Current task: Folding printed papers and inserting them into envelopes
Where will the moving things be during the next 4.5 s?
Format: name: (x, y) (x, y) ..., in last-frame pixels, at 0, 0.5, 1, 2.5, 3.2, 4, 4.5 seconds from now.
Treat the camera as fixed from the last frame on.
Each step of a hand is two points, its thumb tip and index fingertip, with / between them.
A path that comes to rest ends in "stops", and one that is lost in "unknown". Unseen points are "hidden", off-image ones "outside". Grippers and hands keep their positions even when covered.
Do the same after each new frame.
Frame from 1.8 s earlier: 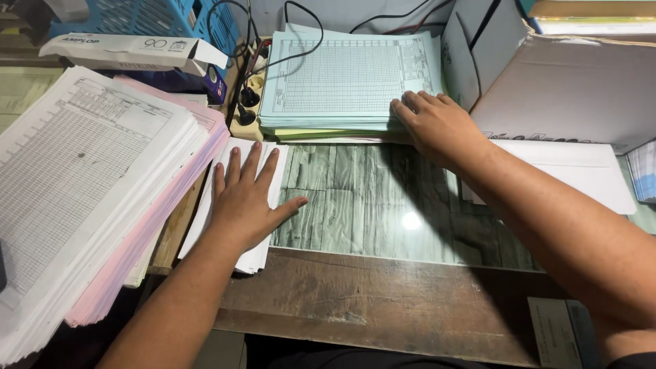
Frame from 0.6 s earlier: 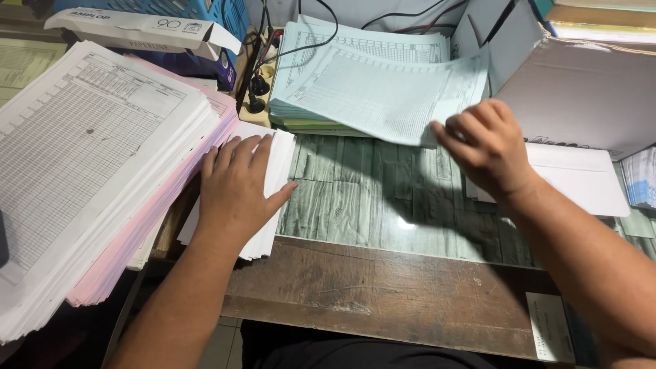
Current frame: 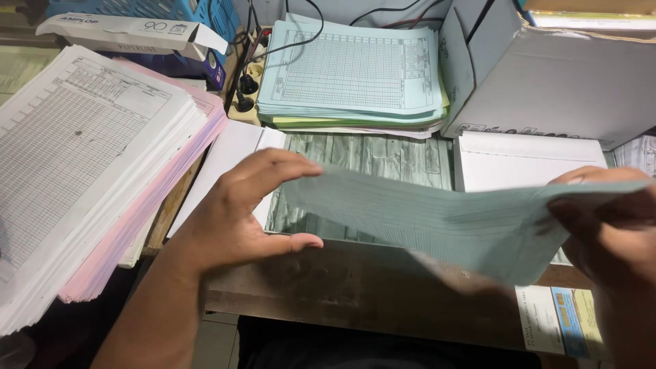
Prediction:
light blue printed sheet: (461, 225) (395, 219) (395, 225) (386, 230) stops
left hand: (320, 244)/(320, 172) outside/(469, 354) unknown
right hand: (556, 204)/(566, 192) (492, 180)/(495, 151) (493, 180)/(485, 153) (417, 244)/(411, 225) (415, 248)/(405, 231) (410, 250)/(401, 230) (407, 252)/(398, 229)

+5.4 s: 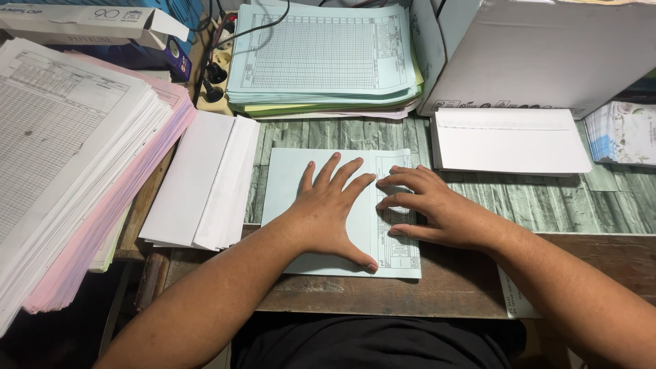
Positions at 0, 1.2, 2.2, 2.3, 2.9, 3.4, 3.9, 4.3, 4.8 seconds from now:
left hand: (380, 273)/(371, 178) (380, 273)/(370, 177) (379, 273)/(370, 179) (376, 273)/(370, 177) (374, 274)/(372, 174) (377, 272)/(371, 176) (373, 274)/(373, 173) (381, 272)/(371, 164) (379, 267)/(370, 151)
right hand: (388, 234)/(379, 210) (387, 234)/(378, 195) (434, 202)/(404, 169) (429, 229)/(403, 193) (416, 216)/(403, 177) (430, 241)/(409, 203) (438, 338)/(430, 309) (402, 218)/(405, 170) (410, 193)/(436, 140)

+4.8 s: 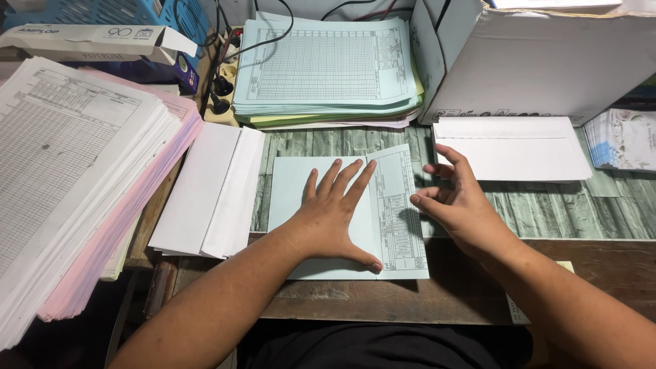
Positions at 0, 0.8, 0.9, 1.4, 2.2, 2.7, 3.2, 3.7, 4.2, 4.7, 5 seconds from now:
light blue printed sheet: (367, 216) (397, 165) (376, 186) (387, 202) (374, 212) (361, 215) (355, 218) (351, 218) stops
left hand: (383, 274)/(373, 161) (310, 180)/(272, 104) (271, 182)/(256, 99) (368, 226)/(372, 187) (374, 261)/(375, 202) (368, 255)/(347, 199) (345, 213)/(356, 180) (361, 235)/(361, 184) (355, 237)/(356, 185) (356, 246)/(355, 186) (357, 247)/(355, 186)
right hand: (413, 202)/(437, 149) (450, 210)/(460, 184) (438, 211)/(433, 201) (440, 213)/(427, 221) (415, 212)/(410, 189) (401, 230)/(387, 212) (388, 239)/(387, 204) (390, 234)/(392, 196) (389, 238)/(391, 198) (391, 243)/(392, 201) (391, 244)/(392, 198)

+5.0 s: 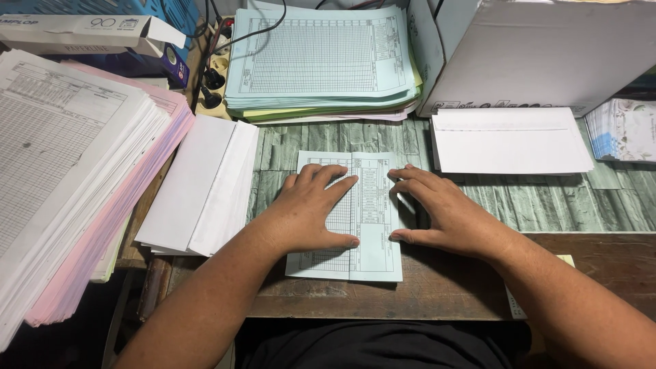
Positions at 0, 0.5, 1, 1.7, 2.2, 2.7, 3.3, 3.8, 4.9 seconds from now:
light blue printed sheet: (346, 216) (346, 216) (346, 217) (346, 218) (348, 214) (402, 130) (349, 205) (365, 211) (368, 214)
left hand: (355, 243)/(353, 180) (357, 268)/(352, 179) (352, 275)/(353, 170) (360, 277)/(353, 162) (360, 277)/(354, 156) (359, 202)/(328, 123) (329, 187)/(310, 144) (357, 186)/(364, 176) (372, 228)/(374, 180)
right hand: (389, 239)/(390, 193) (380, 255)/(384, 170) (393, 313)/(389, 204) (389, 216)/(391, 169) (381, 213)/(408, 137) (429, 170)/(436, 150) (410, 214)/(389, 211) (391, 215)/(380, 196) (397, 244)/(390, 161)

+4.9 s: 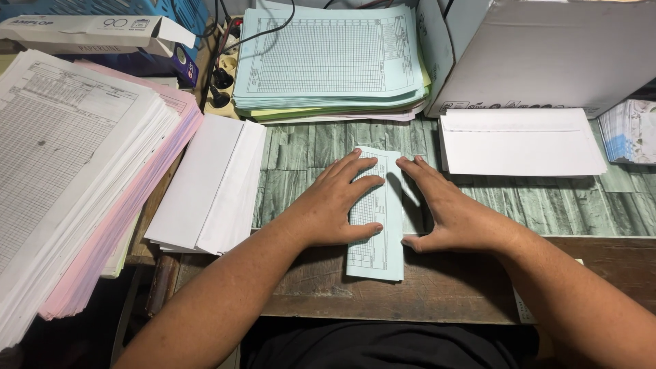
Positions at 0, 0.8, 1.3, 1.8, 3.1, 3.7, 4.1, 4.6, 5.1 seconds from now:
left hand: (378, 229)/(381, 182) (379, 232)/(381, 183) (380, 232)/(381, 184) (380, 233)/(382, 183) (382, 236)/(383, 183) (370, 280)/(350, 166) (418, 270)/(387, 168) (393, 254)/(358, 169) (371, 276)/(362, 164)
right hand: (404, 246)/(397, 163) (402, 251)/(402, 176) (402, 252)/(404, 177) (403, 252)/(405, 176) (383, 257)/(386, 171) (382, 259)/(389, 175) (383, 258)/(389, 176) (384, 255)/(388, 176) (382, 270)/(388, 175)

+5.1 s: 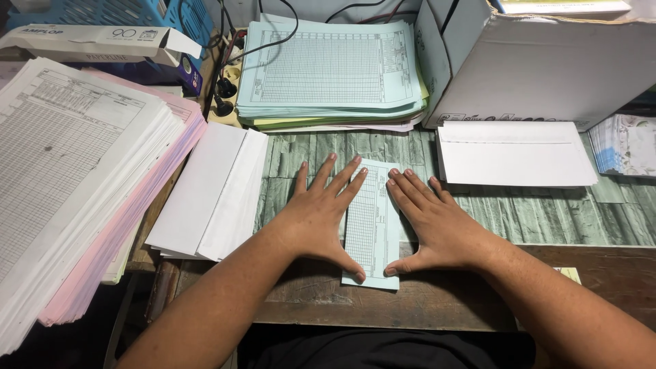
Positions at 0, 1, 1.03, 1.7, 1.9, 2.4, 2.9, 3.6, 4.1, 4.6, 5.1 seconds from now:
light blue printed sheet: (372, 223) (398, 232) (401, 234) (409, 250) (409, 250) (409, 250) (409, 250) (409, 250) (409, 250) (436, 244) (442, 251)
white envelope: (516, 153) (517, 150) (518, 151) (400, 173) (393, 163) (404, 182) (417, 151) (386, 195) (380, 199) (371, 195) (360, 193)
left hand: (371, 281)/(362, 172) (381, 298)/(396, 189) (384, 300)/(400, 191) (406, 214)/(386, 198) (394, 196)/(371, 194) (398, 229)/(381, 207) (397, 235)/(399, 210) (405, 225)/(342, 133) (390, 220)/(352, 130) (363, 198)/(326, 116) (357, 193)/(322, 122)
right hand: (381, 276)/(387, 183) (485, 184)/(479, 177) (487, 183)/(479, 176) (403, 223)/(393, 203) (419, 193)/(426, 149) (427, 205)/(426, 175) (430, 179)/(424, 172) (400, 216)/(379, 224) (401, 216)/(387, 226) (416, 223)/(403, 221) (432, 237)/(404, 221)

